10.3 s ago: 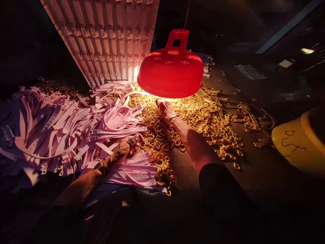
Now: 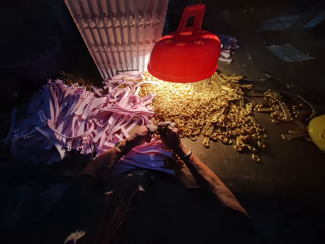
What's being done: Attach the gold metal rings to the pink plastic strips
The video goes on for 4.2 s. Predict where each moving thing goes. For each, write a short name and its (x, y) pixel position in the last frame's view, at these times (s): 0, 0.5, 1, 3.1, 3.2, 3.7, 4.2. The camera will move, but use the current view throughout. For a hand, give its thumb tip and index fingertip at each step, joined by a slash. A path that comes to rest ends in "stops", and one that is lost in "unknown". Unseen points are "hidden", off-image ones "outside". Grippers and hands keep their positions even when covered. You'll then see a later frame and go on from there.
bunch of pink plastic strips: (151, 134) (147, 133) (152, 136) (154, 140) (154, 141) (155, 136) (154, 154)
gold metal rings: (158, 133) (157, 127) (160, 132) (160, 136) (161, 138) (163, 133) (165, 152)
left hand: (158, 130)/(153, 132) (159, 117)/(160, 121) (165, 127)/(158, 127) (162, 132)/(156, 133) (163, 134)/(158, 135) (165, 130)/(153, 133) (165, 157)/(156, 159)

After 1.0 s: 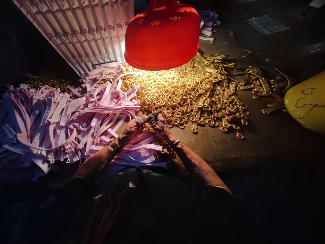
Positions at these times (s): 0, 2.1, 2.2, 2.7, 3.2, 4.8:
bunch of pink plastic strips: (139, 133) (142, 136) (143, 137) (141, 133) (142, 152) hidden
gold metal rings: (148, 127) (149, 131) (149, 132) (150, 128) (154, 147) hidden
left hand: (151, 121)/(145, 122) (150, 126)/(143, 128) (151, 129)/(145, 130) (150, 125)/(138, 130) (151, 154)/(145, 157) (107, 104)/(110, 99)
right hand: (147, 119)/(149, 122) (151, 127)/(152, 127) (152, 125)/(152, 125) (145, 133)/(147, 129) (146, 154)/(150, 152) (195, 129)/(194, 129)

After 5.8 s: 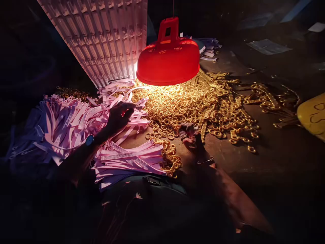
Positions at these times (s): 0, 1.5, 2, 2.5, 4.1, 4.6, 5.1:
bunch of pink plastic strips: (133, 112) hidden hidden (146, 126) (151, 134) (149, 137) (144, 131)
gold metal rings: hidden hidden (161, 120) hidden (159, 137) (158, 137) (152, 127)
right hand: (175, 129)/(175, 131) (167, 104)/(162, 99) (160, 121)/(158, 119) (165, 121)/(162, 112) (158, 130)/(156, 130) (157, 129)/(157, 131) (169, 117)/(164, 118)

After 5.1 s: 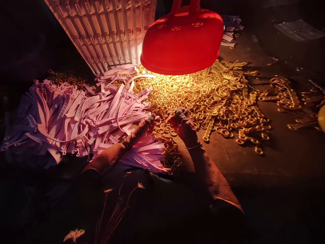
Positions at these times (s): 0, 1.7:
bunch of pink plastic strips: (146, 126) (153, 148)
gold metal rings: (155, 122) (166, 144)
left hand: (160, 116)/(155, 123) (168, 142)/(160, 144)
right hand: (175, 112)/(169, 112) (157, 147)/(163, 144)

